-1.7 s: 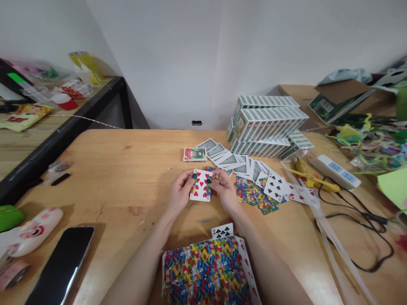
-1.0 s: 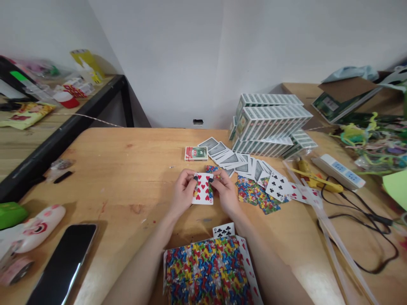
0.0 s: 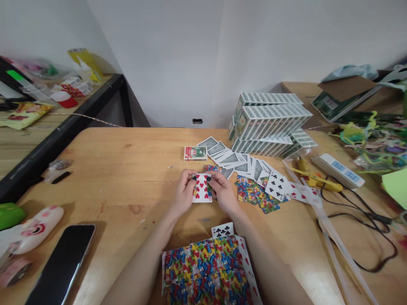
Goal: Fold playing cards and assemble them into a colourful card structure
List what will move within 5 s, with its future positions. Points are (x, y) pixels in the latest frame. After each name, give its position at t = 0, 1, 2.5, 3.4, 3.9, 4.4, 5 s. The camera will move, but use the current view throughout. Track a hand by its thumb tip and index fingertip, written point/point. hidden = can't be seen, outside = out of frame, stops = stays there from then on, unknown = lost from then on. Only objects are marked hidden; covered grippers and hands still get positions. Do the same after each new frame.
red hearts playing card with colourful back: (202, 188) (202, 194) (196, 194) (198, 196) (199, 196) (198, 192) (203, 181)
right hand: (208, 180)/(205, 176) (212, 183)/(209, 182) (201, 186)/(194, 184) (202, 185)/(199, 185) (204, 188)/(204, 188) (203, 190)/(196, 185) (209, 180)/(206, 179)

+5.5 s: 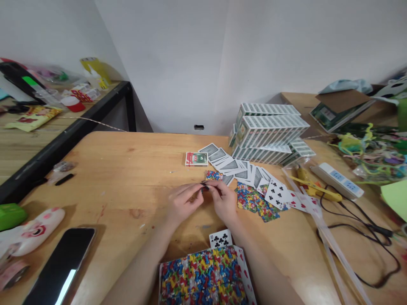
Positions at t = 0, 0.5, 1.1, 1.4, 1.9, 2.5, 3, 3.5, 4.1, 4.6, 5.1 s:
left hand: (199, 193)/(205, 187) (197, 196)/(205, 189) (195, 199)/(203, 189) (198, 193)/(203, 189) (196, 192)/(202, 188) (197, 190)/(202, 185) (196, 183)/(190, 184) (196, 184)/(192, 186) (199, 187)/(194, 189) (200, 189)/(196, 189) (199, 187)/(198, 185)
right hand: (211, 187)/(206, 185) (211, 187)/(206, 186) (211, 187)/(207, 186) (208, 190)/(206, 187) (211, 191)/(205, 185) (210, 190)/(205, 186) (211, 183)/(210, 183) (214, 184)/(215, 188) (215, 183)/(211, 186) (214, 183)/(210, 177) (214, 185)/(211, 174)

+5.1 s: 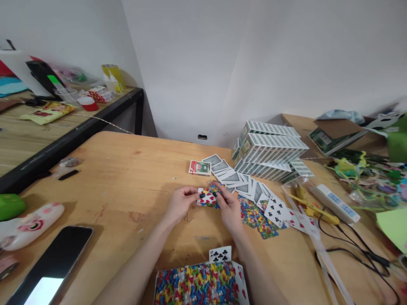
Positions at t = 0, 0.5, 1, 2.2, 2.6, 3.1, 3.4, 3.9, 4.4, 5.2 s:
red hearts playing card with colourful back: (207, 197) (208, 199) (201, 203) (198, 201) (198, 203) (198, 204) (198, 206) (199, 209) (201, 212) (200, 206)
left hand: (202, 196)/(200, 193) (203, 197)/(201, 197) (201, 191)/(202, 192) (188, 197)/(194, 196) (190, 199)/(195, 195) (192, 197)/(197, 194) (192, 198)/(197, 197) (191, 199)/(197, 200) (196, 201)/(201, 205) (203, 194)/(202, 195)
right hand: (217, 195)/(214, 184) (217, 194)/(213, 188) (209, 201)/(206, 196) (204, 199)/(202, 193) (204, 200)/(205, 197) (205, 199)/(206, 198) (206, 201)/(207, 199) (206, 202)/(200, 198) (205, 201)/(196, 211) (205, 198)/(198, 199)

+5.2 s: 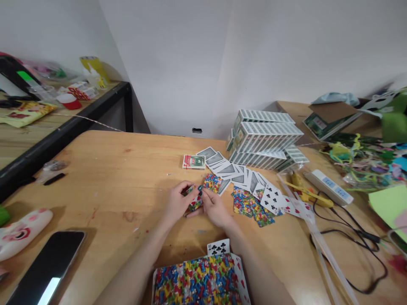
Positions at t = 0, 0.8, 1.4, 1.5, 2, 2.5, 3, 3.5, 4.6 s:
red hearts playing card with colourful back: (195, 201) (195, 202) (200, 203) (199, 203) (198, 203) (194, 195) (204, 189) (203, 190) (199, 192)
right hand: (199, 193)/(192, 193) (197, 193)/(191, 194) (198, 198)/(197, 202) (199, 198)/(198, 202) (201, 200)/(195, 197) (200, 195)/(194, 194) (210, 191)/(203, 187) (210, 191)/(203, 187) (205, 193)/(202, 190)

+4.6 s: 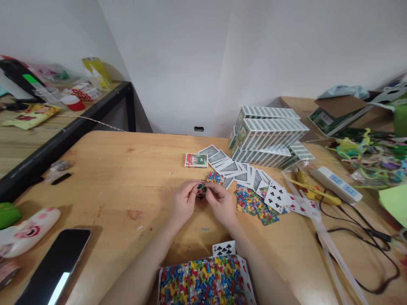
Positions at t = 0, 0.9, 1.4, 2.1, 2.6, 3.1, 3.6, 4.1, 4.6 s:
left hand: (197, 188)/(204, 185) (199, 188)/(205, 183) (199, 187)/(205, 183) (197, 187)/(202, 184) (196, 187)/(201, 183) (195, 186)/(199, 182) (200, 188)/(200, 178) stops
right hand: (208, 191)/(204, 189) (207, 191)/(206, 184) (209, 194)/(206, 184) (209, 190)/(203, 187) (209, 193)/(202, 186) (209, 193)/(203, 184) (210, 186)/(209, 183) (213, 184)/(213, 182) (213, 185)/(213, 184)

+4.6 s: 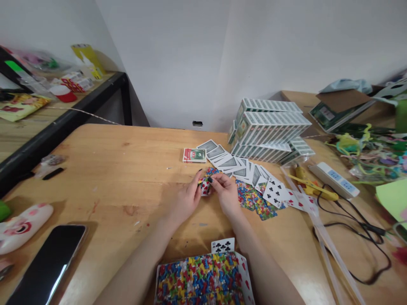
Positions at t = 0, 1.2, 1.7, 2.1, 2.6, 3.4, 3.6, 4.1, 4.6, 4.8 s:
left hand: (199, 189)/(201, 172) (199, 188)/(202, 182) (196, 190)/(202, 176) (198, 189)/(200, 172) (199, 187)/(202, 173) (196, 187)/(201, 185) (197, 187)/(202, 182) (198, 185)/(200, 182) (199, 186)/(201, 186) (200, 186)/(200, 187)
right hand: (212, 180)/(212, 179) (213, 183)/(210, 182) (213, 183)/(209, 182) (214, 180)/(213, 179) (209, 182)/(210, 177) (208, 183)/(205, 179) (208, 184)/(206, 181) stops

